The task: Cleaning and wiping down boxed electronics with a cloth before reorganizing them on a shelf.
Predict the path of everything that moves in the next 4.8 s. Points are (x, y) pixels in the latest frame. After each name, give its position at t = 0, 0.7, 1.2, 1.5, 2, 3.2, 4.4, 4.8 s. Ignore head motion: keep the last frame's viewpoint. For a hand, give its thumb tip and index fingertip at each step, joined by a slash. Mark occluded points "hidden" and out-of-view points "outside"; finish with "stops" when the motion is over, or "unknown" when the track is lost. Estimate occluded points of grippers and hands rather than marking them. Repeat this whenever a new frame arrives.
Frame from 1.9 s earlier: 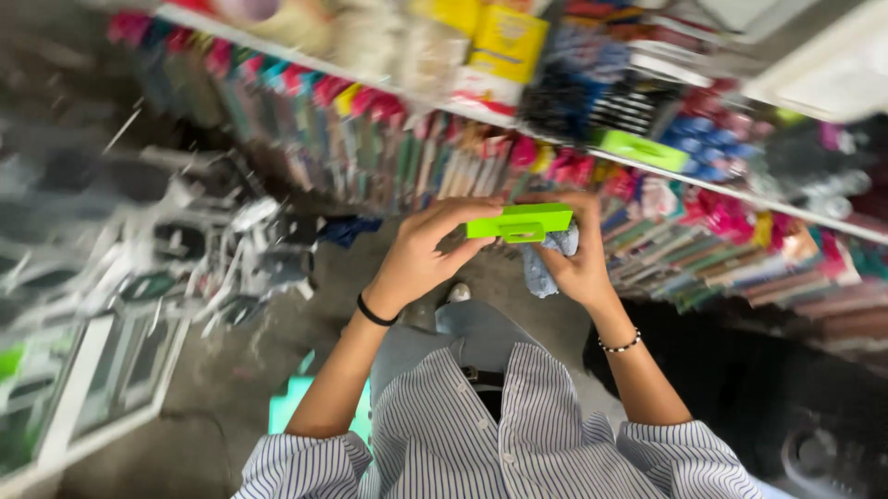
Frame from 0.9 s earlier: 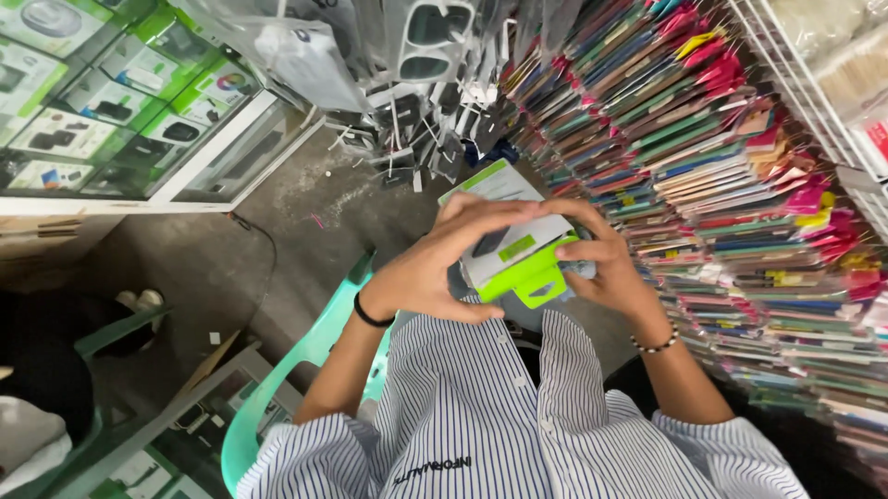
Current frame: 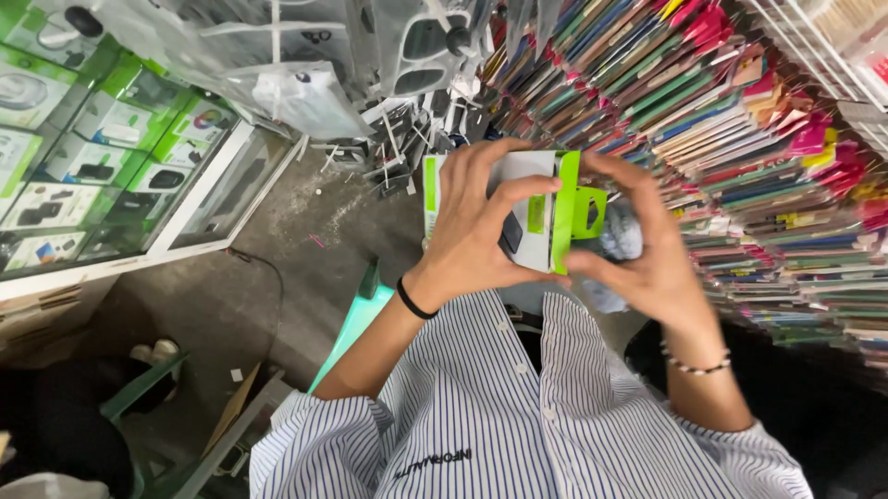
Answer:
green and white power bank box: (511, 208) (504, 199) (510, 193) (517, 196) (519, 196) (512, 193) (522, 190) (529, 187)
light blue cloth: (613, 252) (600, 252) (601, 244) (602, 252) (600, 246) (595, 250) (619, 227) (607, 224)
left hand: (569, 287)/(553, 178) (563, 258)/(546, 188) (565, 243)/(541, 171) (560, 255)/(535, 184) (562, 242)/(527, 187) (560, 236)/(529, 194) (572, 241)/(541, 197) (565, 237)/(536, 199)
right hand: (566, 272)/(599, 168) (562, 241)/(579, 168) (563, 240)/(575, 166) (569, 245)/(581, 172) (564, 244)/(576, 170) (563, 245)/(555, 214) (561, 228)/(609, 202) (551, 224)/(604, 200)

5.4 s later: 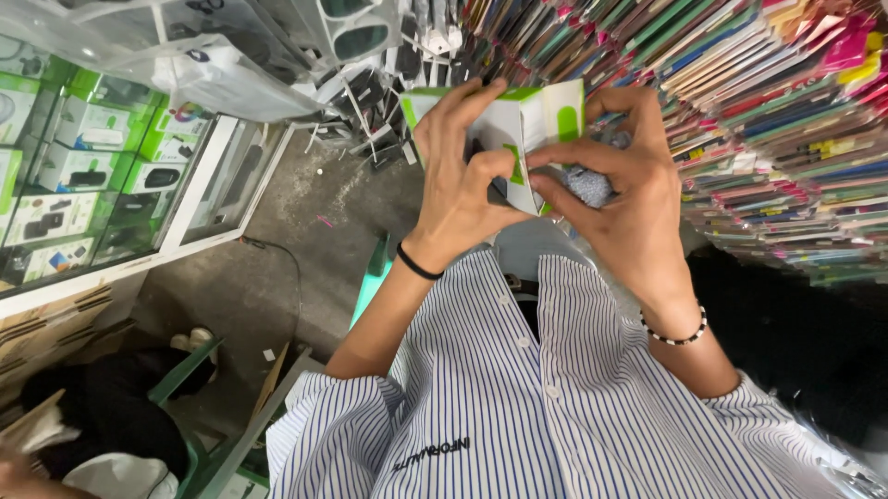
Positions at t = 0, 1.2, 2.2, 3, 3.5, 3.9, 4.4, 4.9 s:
green and white power bank box: (494, 146) (513, 131) (490, 125) (549, 132) (552, 122) (531, 83) (523, 68) (533, 76)
light blue cloth: (591, 177) (583, 197) (570, 213) (619, 217) (619, 203) (596, 161) (562, 178) (585, 176)
left hand: (554, 200)/(507, 159) (552, 200)/(499, 175) (535, 206)/(503, 190) (523, 173)/(512, 149) (514, 153)/(517, 155) (508, 136)/(517, 140) (495, 143)/(500, 142) (506, 150)/(511, 148)
right hand: (539, 187)/(544, 157) (538, 198)/(527, 168) (516, 224)/(530, 198) (562, 206)/(564, 182) (563, 188)/(567, 165) (564, 170)/(541, 142) (523, 174)/(523, 125) (531, 171)/(535, 141)

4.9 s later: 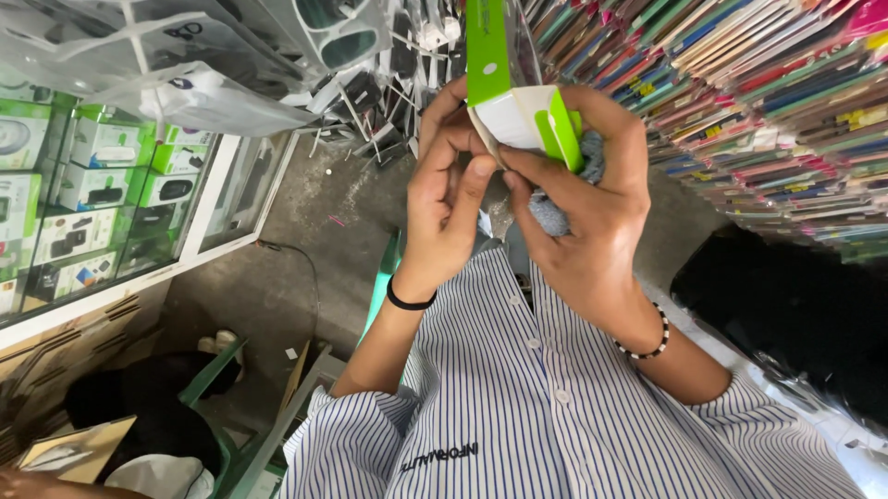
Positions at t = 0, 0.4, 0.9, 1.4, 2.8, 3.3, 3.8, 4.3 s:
green and white power bank box: (511, 86) (511, 92) (506, 130) (506, 135) (497, 153) (501, 169) (510, 148) (530, 132)
light blue cloth: (569, 187) (586, 181) (626, 198) (617, 199) (600, 183) (600, 203) (589, 201) (628, 139)
left hand: (487, 163)/(495, 159) (501, 165)/(499, 152) (548, 191)/(496, 80) (547, 183)/(511, 102) (538, 193)/(526, 134) (528, 207)/(531, 141) (552, 190)/(508, 122) (577, 167)/(510, 103)
right hand: (515, 183)/(515, 154) (530, 185)/(532, 155) (576, 187)/(593, 144) (566, 175)/(583, 146) (563, 167)/(589, 157) (538, 192)/(549, 157) (537, 195)/(551, 153) (610, 133)/(633, 62)

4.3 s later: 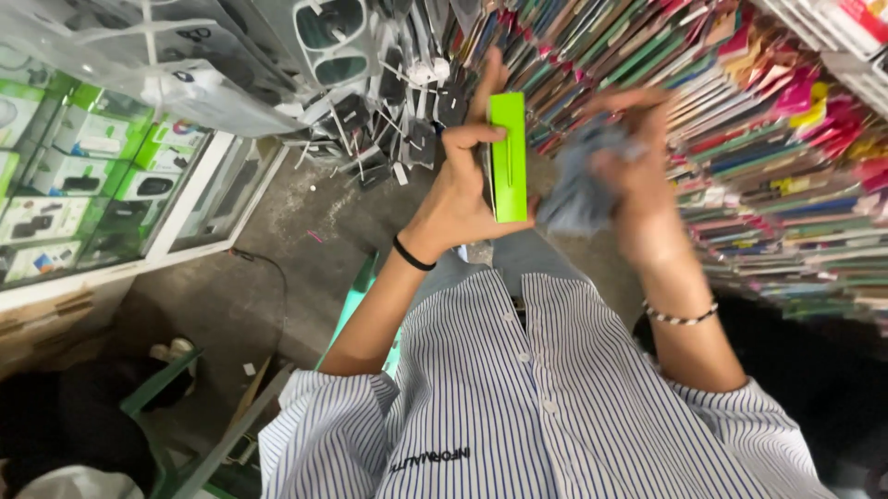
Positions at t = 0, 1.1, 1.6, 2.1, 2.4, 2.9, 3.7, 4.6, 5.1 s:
green and white power bank box: (505, 158) (567, 110) (555, 137) (538, 155) (550, 118) (547, 90) (541, 76) (523, 114) (549, 134)
light blue cloth: (588, 172) (683, 4) (618, 76) (560, 130) (643, 11) (599, 102) (576, 139) (623, 117) (593, 113)
left hand: (546, 194)/(489, 131) (578, 136)/(561, 85) (569, 163)/(527, 65) (560, 158)/(485, 66) (555, 143)/(496, 49) (549, 123)/(515, 33) (566, 102)/(546, 12) (542, 151)/(564, 45) (558, 146)/(537, 22)
right hand: (573, 165)/(595, 107) (650, 27)/outside (615, 101)/(580, 92) (568, 136)/(540, 128) (633, 44)/(619, 28) (578, 77)/(599, 61) (551, 122)/(566, 107) (620, 143)/(602, 115) (592, 123)/(589, 66)

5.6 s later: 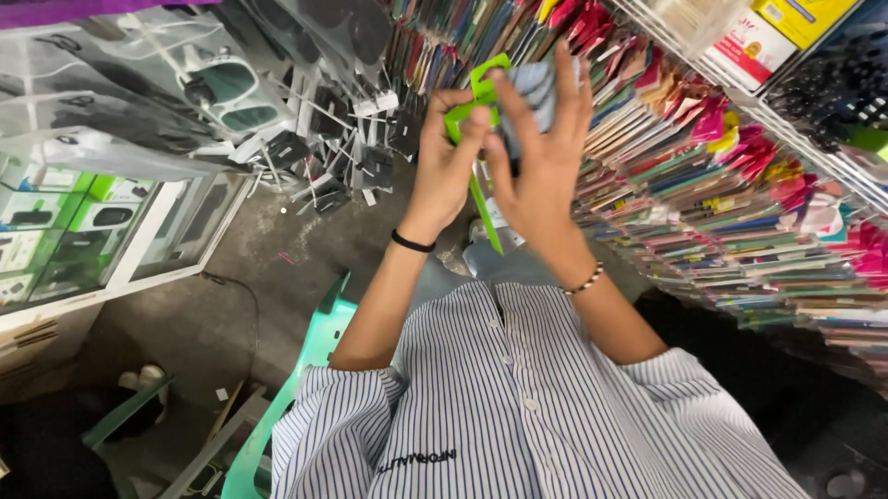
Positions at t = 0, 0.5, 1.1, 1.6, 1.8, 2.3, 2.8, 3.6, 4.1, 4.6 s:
green and white power bank box: (483, 155) (493, 170) (479, 154) (457, 158) (441, 151) (480, 190) (484, 182) (473, 178) (398, 197) (380, 200)
light blue cloth: (533, 100) (527, 106) (438, 172) (438, 189) (475, 205) (458, 113) (501, 109) (483, 112) (367, 99) (352, 122)
left hand: (486, 121)/(473, 104) (468, 125)/(491, 112) (397, 87)/(493, 79) (375, 91)/(470, 78) (357, 92)/(433, 72) (431, 116)/(477, 97) (422, 99)/(487, 85) (443, 122)/(464, 103) (359, 137)/(372, 116) (345, 135)/(357, 115)
right hand: (492, 128)/(517, 68) (500, 138)/(521, 71) (435, 214)/(423, 173) (448, 226)/(431, 182) (483, 235)/(468, 195) (460, 156)/(435, 103) (513, 127)/(504, 70) (491, 111)/(480, 70) (384, 130)/(355, 106) (363, 153)/(335, 133)

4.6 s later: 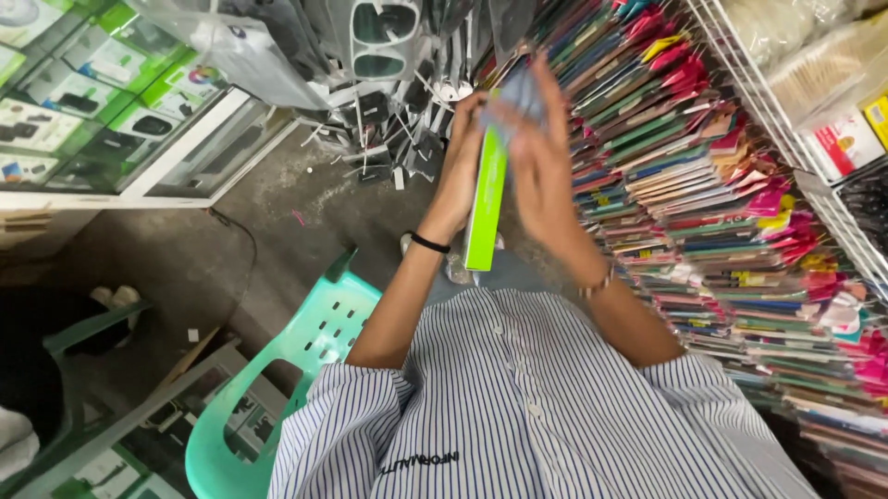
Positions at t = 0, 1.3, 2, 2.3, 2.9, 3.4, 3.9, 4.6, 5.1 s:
green and white power bank box: (487, 187) (507, 175) (539, 171) (550, 163) (535, 151) (559, 187) (523, 162) (545, 185) (537, 204)
light blue cloth: (513, 105) (586, 216) (611, 189) (565, 202) (568, 225) (561, 184) (564, 244) (622, 157) (599, 152)
left hand: (479, 114)/(489, 97) (468, 128)/(505, 125) (488, 144)/(528, 135) (492, 142)/(528, 133) (467, 110)/(536, 84) (505, 128)/(562, 106) (482, 124)/(505, 81) (522, 123)/(539, 106) (524, 131)/(545, 120)
right hand: (517, 140)/(488, 111) (575, 229)/(587, 205) (585, 209)/(597, 186) (533, 227)/(536, 208) (545, 247)/(539, 225) (541, 200)/(546, 161) (540, 244)/(549, 205) (606, 143)/(633, 126) (575, 180)/(575, 158)

